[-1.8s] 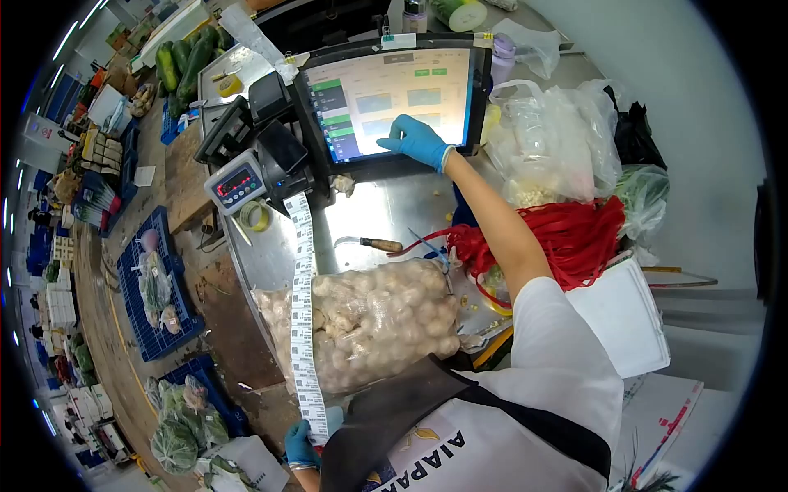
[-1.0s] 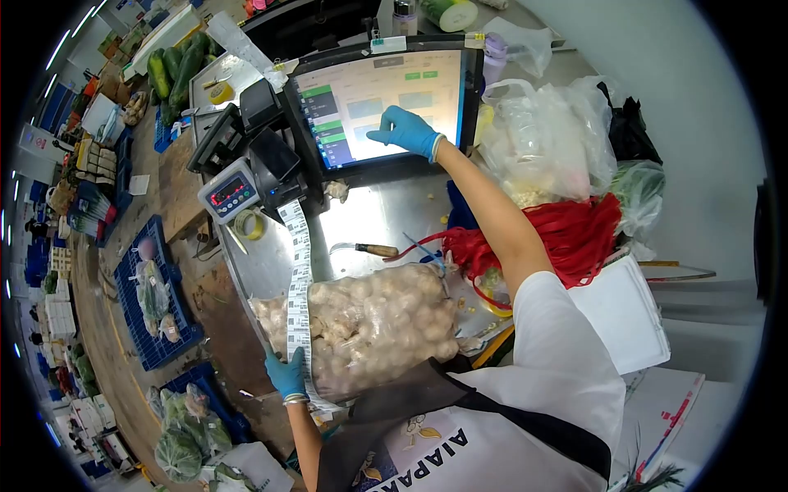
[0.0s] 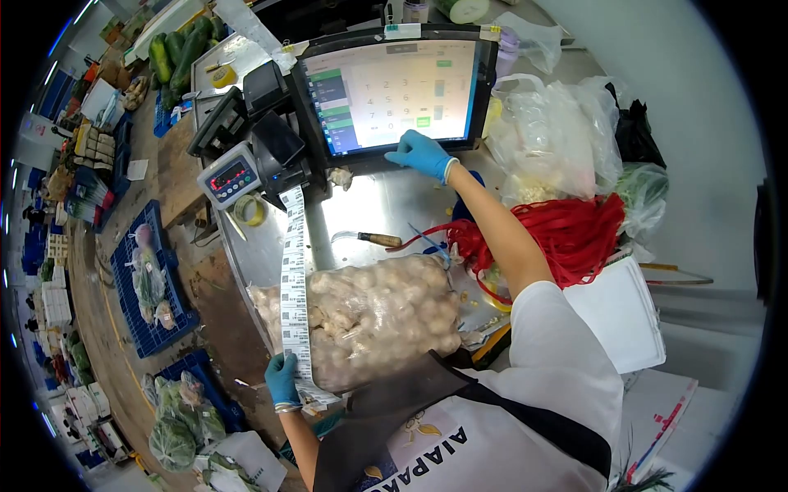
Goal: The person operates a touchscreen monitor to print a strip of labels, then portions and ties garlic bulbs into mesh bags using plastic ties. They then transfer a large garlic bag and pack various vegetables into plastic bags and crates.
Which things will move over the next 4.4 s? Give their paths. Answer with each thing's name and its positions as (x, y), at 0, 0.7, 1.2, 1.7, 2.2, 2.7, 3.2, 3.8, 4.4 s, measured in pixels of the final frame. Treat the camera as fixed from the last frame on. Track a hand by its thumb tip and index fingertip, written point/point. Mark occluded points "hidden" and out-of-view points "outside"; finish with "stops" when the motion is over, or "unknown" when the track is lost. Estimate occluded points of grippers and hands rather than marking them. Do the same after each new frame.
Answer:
left hand: (292, 355)/(293, 356) (289, 349)/(293, 359) (289, 357)/(291, 365) (288, 371)/(291, 379) stops
right hand: (389, 156)/(405, 158) (398, 184)/(414, 185) (404, 188)/(418, 187) (401, 180)/(417, 182) (397, 169)/(412, 169) (380, 131)/(397, 133) (370, 132)/(389, 132) (366, 151)/(382, 151) (393, 149)/(408, 153)

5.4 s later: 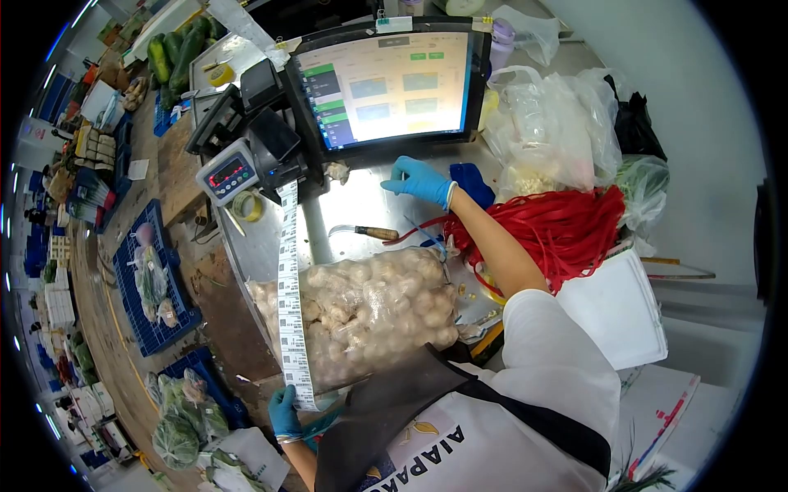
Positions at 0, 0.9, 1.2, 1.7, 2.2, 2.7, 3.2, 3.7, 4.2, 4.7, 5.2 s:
left hand: (290, 386)/(293, 394) (291, 391)/(294, 398) (293, 389)/(295, 396) (291, 374)/(271, 365) (296, 355)/(273, 346) (300, 358)/(277, 348) (285, 327)/(261, 319) (287, 326)/(280, 322) (289, 348)/(292, 348) stops
right hand: (384, 184)/(401, 187) (378, 149)/(393, 148) (376, 140)/(389, 136) (366, 115)/(385, 113) (337, 110)/(353, 106) (389, 143)/(404, 143) (390, 175)/(404, 174) (408, 188)/(420, 189) (398, 185)/(411, 186) (399, 184)/(412, 183) (386, 152)/(400, 151)

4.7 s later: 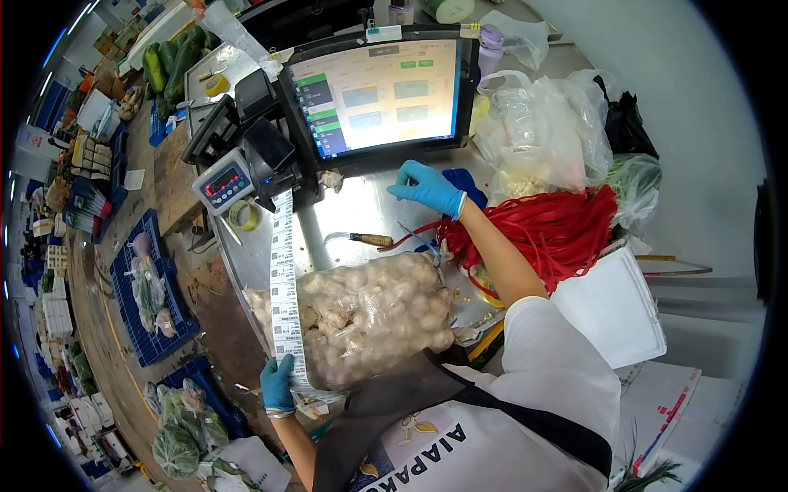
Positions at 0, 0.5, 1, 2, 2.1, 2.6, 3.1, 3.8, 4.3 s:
left hand: (289, 356)/(292, 354) (288, 359)/(291, 357) (291, 363)/(294, 360) (290, 362)/(294, 361) (291, 363)/(294, 361) (290, 362)/(293, 360) (291, 362)/(294, 361) (290, 362)/(294, 362) (286, 370)/(290, 374)
right hand: (391, 191)/(404, 189) (378, 159)/(392, 158) (363, 141)/(378, 139) (370, 138)/(387, 137) (366, 134)/(383, 132) (355, 122)/(376, 123) (346, 117)/(363, 119) (350, 128)/(366, 129) (388, 141)/(403, 146)

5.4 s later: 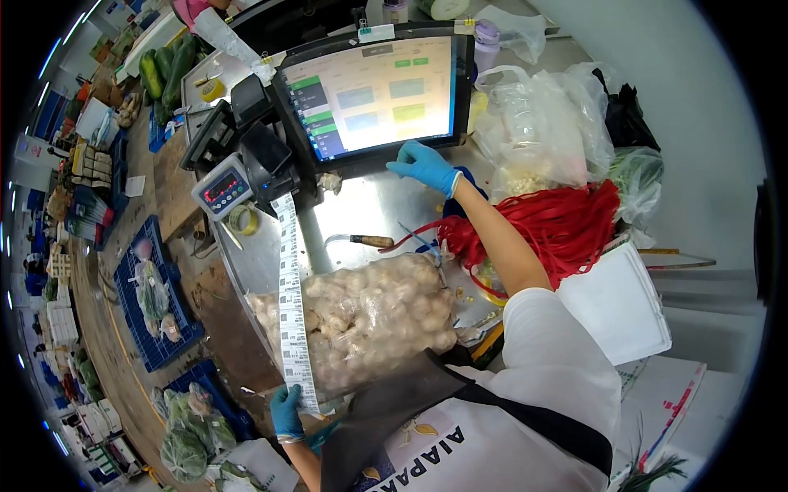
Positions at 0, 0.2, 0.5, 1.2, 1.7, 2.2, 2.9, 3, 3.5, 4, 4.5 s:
left hand: (296, 387)/(299, 387) (297, 389)/(299, 393) (296, 390)/(299, 392) (296, 379)/(272, 370) (299, 345)/(275, 337) (288, 348)/(292, 351) (291, 351)/(295, 353) stops
right hand: (390, 167)/(404, 168) (385, 165)/(399, 166) (372, 154)/(386, 153) (365, 152)/(379, 149) (362, 154)/(378, 153) (376, 155)/(392, 155) (355, 130)/(377, 133) (358, 124)/(379, 126) (372, 160)/(390, 159) (384, 171)/(398, 171) (382, 216)/(393, 216)

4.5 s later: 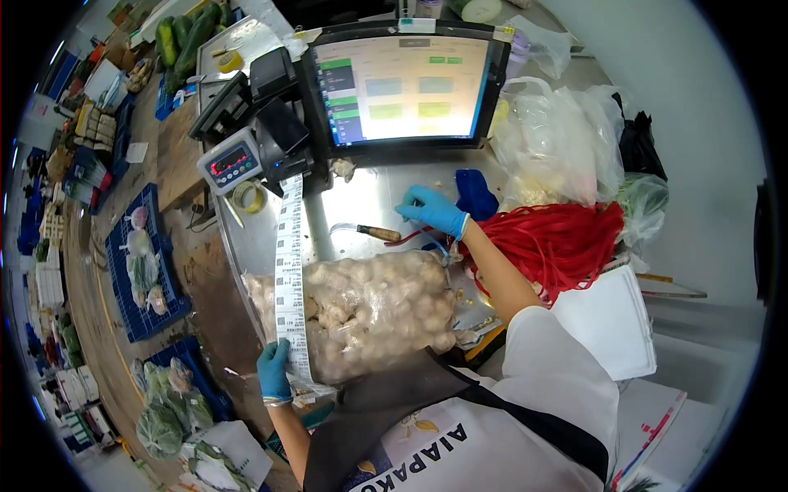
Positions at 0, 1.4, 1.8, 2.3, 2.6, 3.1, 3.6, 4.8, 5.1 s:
left hand: (285, 343)/(290, 346) (285, 364)/(289, 369) (284, 370)/(288, 376) (288, 368)/(291, 374) (288, 367)/(290, 373) (288, 367)/(291, 372) (288, 369)/(292, 373) (289, 369)/(293, 374) (287, 374)/(290, 379)
right hand: (397, 210)/(407, 211) (395, 127)/(405, 132) (390, 126)/(401, 131) (383, 128)/(398, 131) (385, 102)/(402, 111) (381, 135)/(399, 140) (396, 143)/(410, 150) (434, 88)/(448, 88) (432, 104)/(446, 105)

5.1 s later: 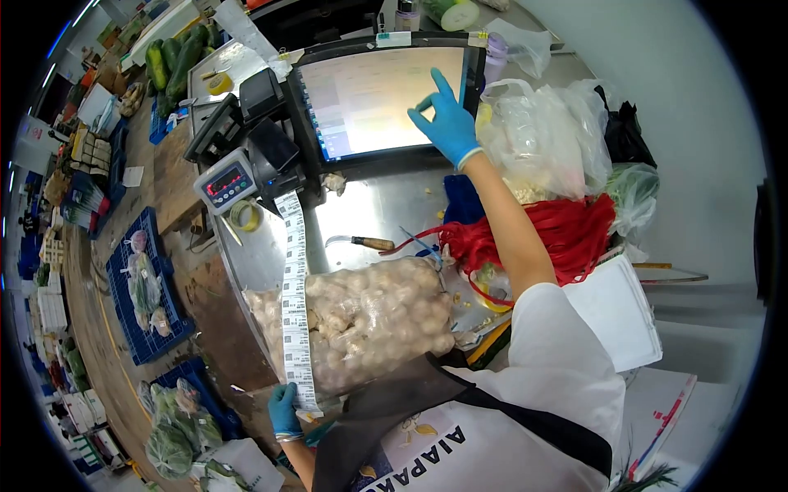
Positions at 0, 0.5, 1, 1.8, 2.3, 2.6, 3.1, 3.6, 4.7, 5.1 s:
long white strip of printed labels: (294, 306) (296, 311) (258, 356) (258, 338) (241, 348) (274, 334) (291, 249) (295, 233) (296, 248) (297, 248)
left hand: (291, 385)/(294, 390) (297, 397)/(299, 397) (240, 425)/(246, 418) (185, 345)/(223, 327) (199, 378)/(235, 367) (260, 361)/(265, 354) (264, 219)/(267, 219) (272, 200)/(286, 208) (285, 218)/(291, 220) (286, 221)/(292, 224)
right hand: (412, 114)/(426, 114) (382, 235)/(378, 215) (356, 276)/(347, 259) (234, 304)/(227, 301) (238, 398)/(243, 400) (277, 416)/(273, 401) (364, 297)/(358, 284) stops

